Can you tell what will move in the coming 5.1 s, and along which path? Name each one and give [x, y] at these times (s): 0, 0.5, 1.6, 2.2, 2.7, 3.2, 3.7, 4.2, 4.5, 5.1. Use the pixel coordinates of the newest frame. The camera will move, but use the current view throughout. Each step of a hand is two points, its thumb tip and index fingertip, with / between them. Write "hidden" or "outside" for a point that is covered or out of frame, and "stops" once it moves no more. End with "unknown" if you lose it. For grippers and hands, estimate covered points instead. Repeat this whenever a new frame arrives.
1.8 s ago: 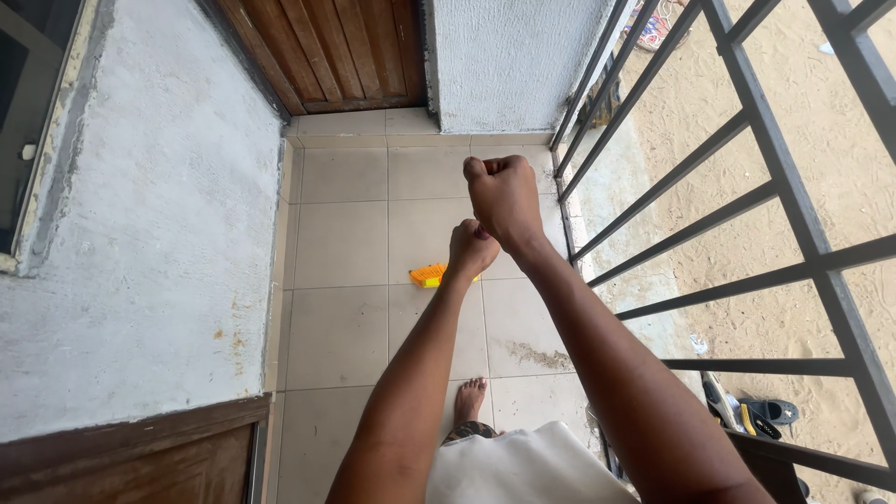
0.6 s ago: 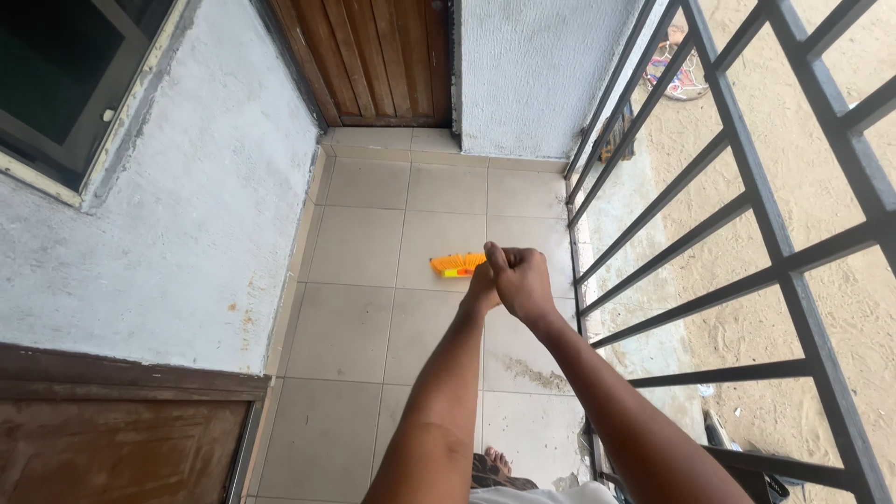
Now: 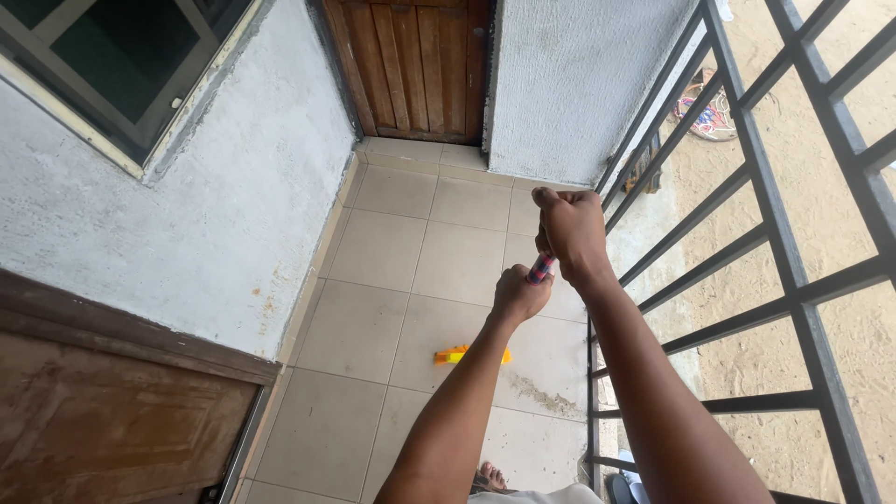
orange and yellow broom with patterned handle: [458, 356] [441, 271] [337, 299] [343, 220] [327, 273] [294, 255] [321, 240] [305, 301] [277, 304] [290, 234]
left hand: [552, 269]/[536, 291] [512, 249]/[504, 258] [448, 224]/[440, 250] [419, 232]/[413, 239] [413, 236]/[411, 246] [409, 197]/[408, 229] [394, 241]/[389, 249] [391, 242]/[389, 259] [387, 233]/[379, 252] [364, 258]/[357, 254]
right hand: [537, 191]/[550, 221] [488, 192]/[488, 233] [399, 118]/[405, 152] [366, 186]/[365, 217] [359, 155]/[362, 179] [351, 112]/[361, 158] [326, 192]/[335, 224] [323, 156]/[322, 180] [305, 114]/[316, 154] [289, 228]/[300, 255]

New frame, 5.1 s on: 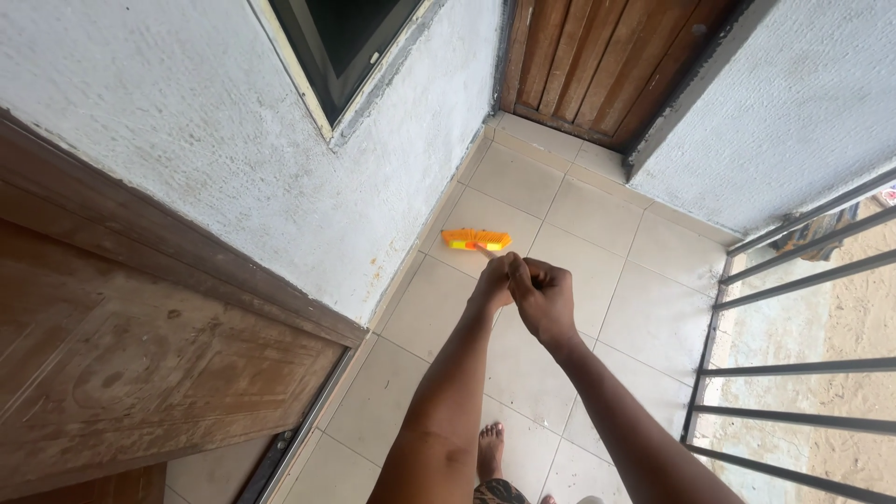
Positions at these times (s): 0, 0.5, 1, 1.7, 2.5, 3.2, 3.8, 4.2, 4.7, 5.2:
orange and yellow broom with patterned handle: [475, 242] [436, 297] [430, 304] [432, 272] [477, 466] [467, 372] [463, 493] [382, 467] [348, 425] outside
left hand: [527, 280]/[518, 273] [513, 262]/[508, 274] [537, 239]/[534, 268] [493, 266]/[486, 273] [538, 353]/[533, 367] [534, 338]/[533, 346] [567, 368]/[564, 400] [508, 356]/[509, 395] [438, 360]/[429, 377] [458, 392]/[462, 428]
right hand: [514, 257]/[513, 289] [516, 197]/[530, 237] [583, 175]/[591, 241] [472, 247]/[488, 286] [588, 341]/[635, 392] [545, 385]/[556, 425] [579, 386]/[610, 454] [554, 419]/[565, 490] [403, 396]/[427, 453] [429, 413]/[465, 482]

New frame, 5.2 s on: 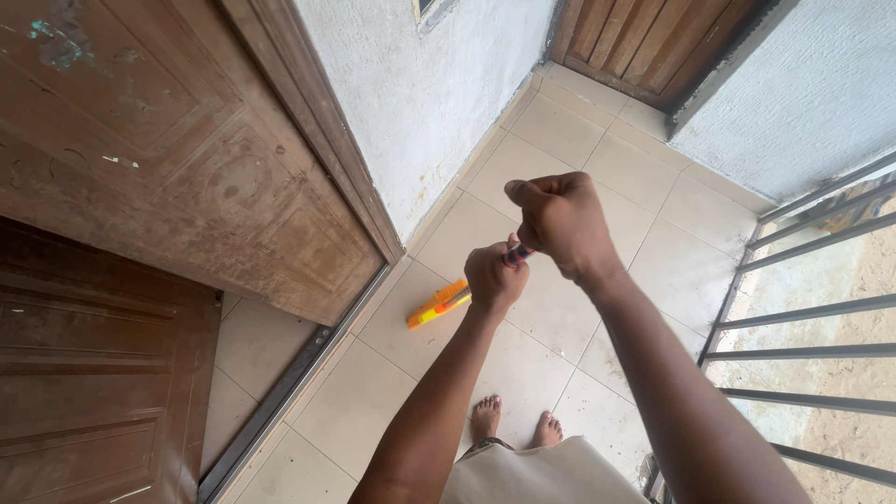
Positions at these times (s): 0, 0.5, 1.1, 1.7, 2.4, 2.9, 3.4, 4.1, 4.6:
orange and yellow broom with patterned handle: [442, 305] [452, 254] [484, 259] [517, 307] [551, 288] [550, 296] [635, 313] [544, 280] [578, 256]
left hand: [512, 234]/[511, 266] [534, 208]/[525, 238] [560, 243]/[550, 253] [621, 262]/[611, 273] [617, 296]/[607, 296] [602, 319]/[605, 308] [590, 307]/[597, 303] [595, 286]/[587, 283] [652, 245]/[642, 243]
right hand: [510, 183]/[536, 222] [546, 168]/[556, 216] [572, 192]/[576, 226] [717, 169]/[724, 224] [643, 240]/[650, 287] [620, 281]/[617, 308] [594, 301]/[591, 324] [603, 259]/[624, 289] [685, 191]/[677, 249]

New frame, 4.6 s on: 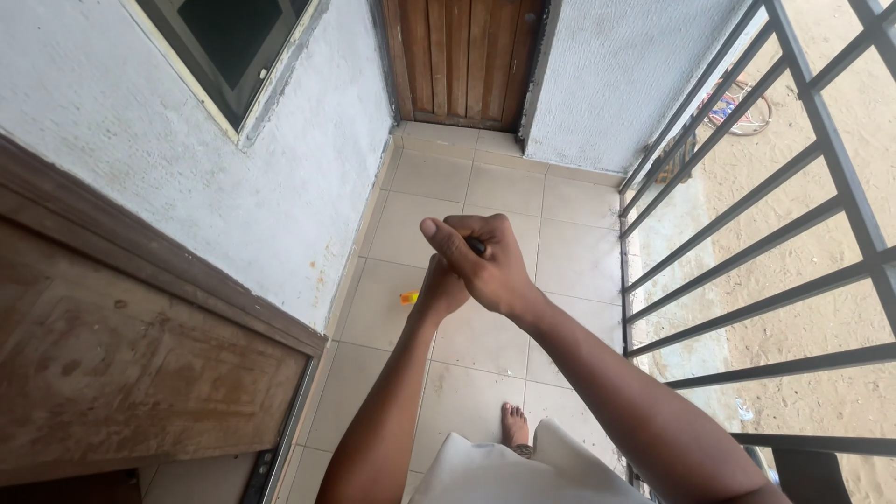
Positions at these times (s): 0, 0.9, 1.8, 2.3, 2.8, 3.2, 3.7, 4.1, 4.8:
orange and yellow broom with patterned handle: [410, 297] [439, 321] [543, 185] [605, 181] [462, 129] [436, 102] [444, 64] [443, 63] [537, 71]
left hand: [484, 258]/[478, 258] [501, 267]/[497, 277] [589, 191]/[585, 213] [669, 177]/[655, 186] [516, 113]/[516, 134] [485, 85]/[487, 105] [519, 73]/[512, 96] [510, 78]/[506, 97] [617, 85]/[607, 108]
right hand: [428, 226]/[455, 268] [491, 198]/[506, 238] [596, 179]/[592, 194] [692, 89]/[690, 116] [553, 68]/[564, 84] [505, 42]/[516, 60] [542, 29]/[547, 42] [535, 37]/[542, 49] [636, 43]/[628, 50]

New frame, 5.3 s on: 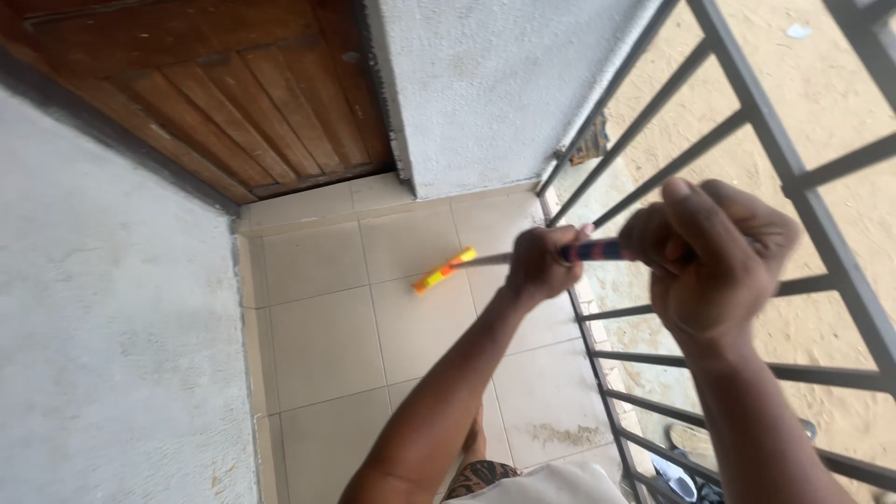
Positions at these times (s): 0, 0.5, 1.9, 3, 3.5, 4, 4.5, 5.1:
orange and yellow broom with patterned handle: [449, 267] [464, 234] [555, 204] [541, 221] [567, 265] [620, 403] [629, 388] [610, 323]
left hand: [590, 228]/[571, 258] [546, 220]/[534, 232] [612, 241]/[604, 240] [604, 249]/[593, 255] [625, 284]/[612, 284] [738, 381]/[701, 391] [745, 343]/[707, 354] [680, 338]/[673, 339]
right hand: [681, 187]/[673, 256] [555, 196]/[551, 231] [653, 212]/[644, 243] [645, 234]/[627, 260] [673, 265]/[662, 300] [813, 342]/[798, 372] outside/[883, 379] [785, 349]/[766, 378]

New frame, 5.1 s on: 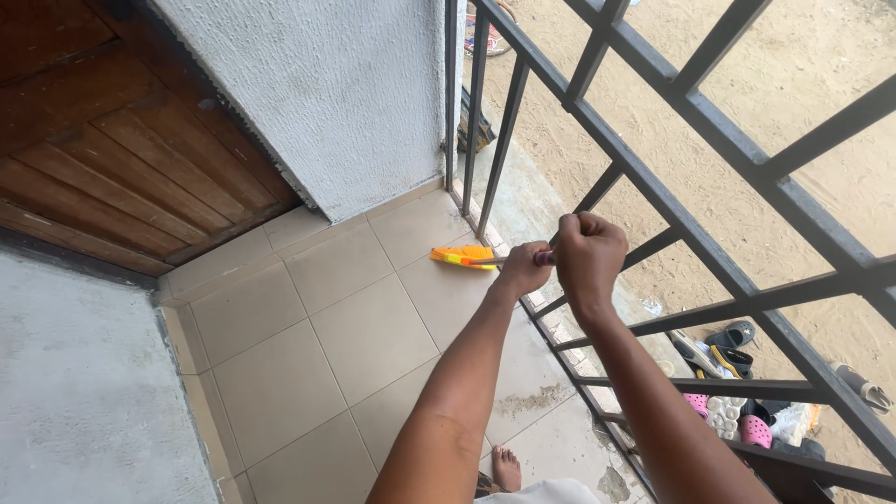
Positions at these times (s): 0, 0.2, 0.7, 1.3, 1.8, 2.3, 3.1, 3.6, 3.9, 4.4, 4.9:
orange and yellow broom with patterned handle: [466, 259] [484, 286] [530, 361] [406, 247] [423, 394] [358, 305] [306, 379] [336, 232] [295, 257] [292, 389] outside
left hand: [548, 258]/[544, 261] [581, 265]/[571, 272] [613, 258]/[593, 278] [482, 244]/[475, 249] [516, 281]/[517, 300] [445, 243]/[440, 256] [424, 253]/[429, 279] [421, 240]/[413, 241] [380, 256]/[373, 260] [361, 288]/[368, 295] [408, 377]/[410, 392]
right hand: [572, 222]/[561, 250] [601, 206]/[587, 236] [598, 138]/[591, 181] [470, 236]/[488, 263] [499, 231]/[507, 258] [391, 238]/[411, 274] [353, 184]/[387, 254] [346, 228]/[356, 261] [294, 238]/[315, 276] [254, 252]/[292, 302] [307, 366]/[336, 408]

